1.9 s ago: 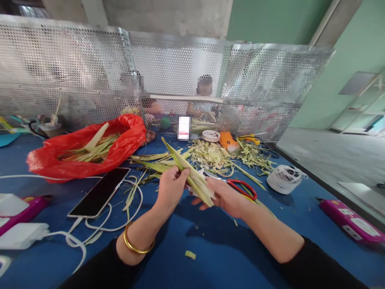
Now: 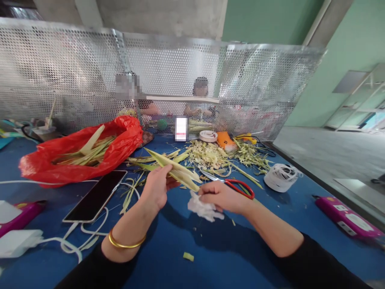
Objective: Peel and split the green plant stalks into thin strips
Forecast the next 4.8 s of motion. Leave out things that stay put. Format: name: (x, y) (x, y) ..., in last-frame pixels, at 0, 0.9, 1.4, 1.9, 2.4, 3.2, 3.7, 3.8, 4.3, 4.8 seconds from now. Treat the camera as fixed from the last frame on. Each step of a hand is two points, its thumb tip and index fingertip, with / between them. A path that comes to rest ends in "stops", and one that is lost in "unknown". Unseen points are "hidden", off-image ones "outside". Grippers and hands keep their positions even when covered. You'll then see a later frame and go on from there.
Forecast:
green husk leaf: (174, 169) (190, 184) (193, 177) (198, 181) (199, 179) (199, 179) (199, 180) (199, 180) (197, 173) (195, 171)
white wipe: (203, 208) (209, 147) stops
left hand: (172, 166)/(173, 167) (192, 180)/(191, 180) (200, 183)/(199, 182) unknown
right hand: (199, 195)/(202, 199) (196, 187)/(199, 196) (198, 184)/(202, 192) (197, 188)/(202, 190) (198, 185)/(203, 190) (200, 185)/(201, 188) (200, 186)/(198, 186) (200, 185)/(198, 185) (204, 182)/(204, 183) (205, 180)/(212, 185)

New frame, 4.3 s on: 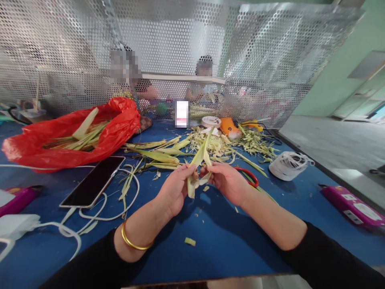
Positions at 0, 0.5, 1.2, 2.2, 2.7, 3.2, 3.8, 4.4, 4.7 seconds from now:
green husk leaf: (199, 159) (197, 157) (204, 165) (204, 165) (199, 161) (187, 157) (182, 174) (193, 175) (196, 177)
thin pale husk strip: hidden (211, 161) (203, 193) (218, 189) (226, 216) hidden (226, 168) (231, 184) (239, 163)
left hand: (197, 165)/(195, 171) (198, 163)/(193, 171) (202, 174)/(203, 173) (197, 171)/(196, 176) (192, 164)/(192, 174) (187, 160)/(186, 170) (188, 164)/(190, 165) (199, 168)/(196, 170) (202, 172)/(197, 174)
right hand: (207, 168)/(206, 170) (208, 167)/(215, 172) (201, 171)/(200, 174) (211, 157)/(210, 166) (209, 166)/(208, 180) (218, 193)/(222, 217) (237, 139)/(235, 149) (209, 160)/(215, 164) (193, 177)/(197, 177)

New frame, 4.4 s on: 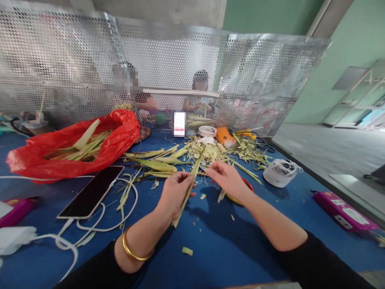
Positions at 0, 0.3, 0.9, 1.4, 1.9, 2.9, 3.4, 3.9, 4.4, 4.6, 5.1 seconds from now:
green husk leaf: (191, 183) (194, 185) (202, 188) (199, 181) stops
thin pale husk strip: (224, 191) (230, 172) stops
left hand: (196, 177)/(193, 178) (199, 180)/(194, 182) (200, 187)/(199, 191) (194, 184)/(194, 188) (200, 179)/(198, 182) (198, 182)/(201, 183) (197, 181)/(201, 184) (200, 180)/(200, 184) (203, 180)/(200, 187) (201, 179)/(200, 186) (200, 180)/(199, 184)
right hand: (206, 169)/(211, 172) (190, 185)/(194, 185) (205, 175)/(207, 179) (200, 191)/(199, 187) (197, 183)/(201, 186) (197, 187)/(200, 189) (197, 187)/(199, 190) (197, 185)/(201, 190) (197, 184)/(200, 187) stops

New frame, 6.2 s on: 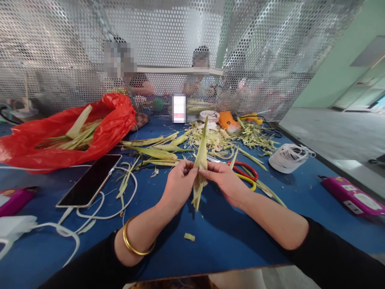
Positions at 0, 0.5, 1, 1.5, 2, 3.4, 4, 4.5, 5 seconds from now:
green husk leaf: (200, 165) (194, 159) (191, 161) (192, 163) (205, 181) (208, 196) (205, 199) (204, 198) (198, 196)
thin pale husk strip: hidden hidden hidden (213, 177) (222, 202) (230, 204) (224, 207) (216, 200) (223, 200)
left hand: (198, 168)/(198, 171) (191, 165)/(192, 167) (189, 162)/(189, 165) (193, 165)/(195, 165) (204, 166)/(199, 172) (205, 173)/(203, 179) (208, 172)/(205, 180) (206, 172)/(205, 180) (202, 171)/(201, 178)
right hand: (199, 171)/(197, 172) (205, 165)/(204, 174) (208, 163)/(213, 175) (203, 164)/(206, 170) (202, 168)/(207, 178) (203, 168)/(211, 174) (203, 167)/(208, 173) (203, 167)/(210, 173) (199, 171)/(208, 175)

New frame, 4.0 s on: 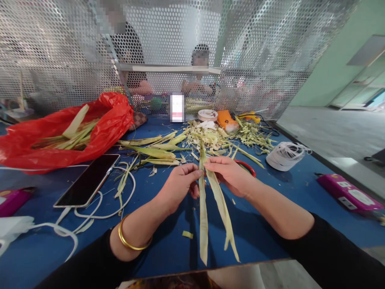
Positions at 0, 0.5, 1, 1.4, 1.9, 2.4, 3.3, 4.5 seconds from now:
green husk leaf: (203, 197) (202, 196) (196, 194) (197, 197) (206, 199) (192, 201) (195, 201) (185, 194)
thin pale husk strip: (221, 205) (213, 198) (221, 198) (228, 195) (224, 204) (222, 204) (217, 196) (230, 180)
left hand: (206, 170)/(202, 179) (204, 171)/(203, 178) (200, 169)/(198, 176) (199, 173)/(199, 179) (207, 170)/(201, 177) (198, 167)/(197, 174) (205, 167)/(203, 174) (198, 162)/(201, 167)
right hand: (201, 165)/(206, 172) (200, 166)/(207, 171) (197, 170)/(205, 173) (199, 168)/(205, 171) (203, 167)/(213, 174) (201, 166)/(210, 172) (205, 158)/(209, 160) (224, 144)/(227, 153)

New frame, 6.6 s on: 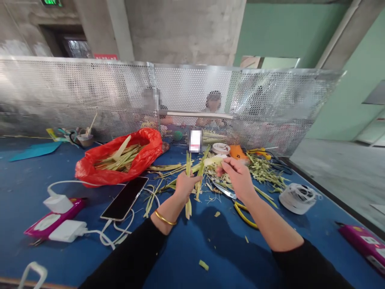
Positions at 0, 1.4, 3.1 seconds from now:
green husk leaf: (188, 183) (202, 181) (203, 182)
pale green husk leaf: (211, 161) (213, 179) (212, 181)
left hand: (203, 177)/(195, 173) (216, 178)/(214, 180) (213, 179)/(213, 181)
right hand: (221, 163)/(219, 166) (236, 159)/(238, 155) (210, 178)/(215, 186)

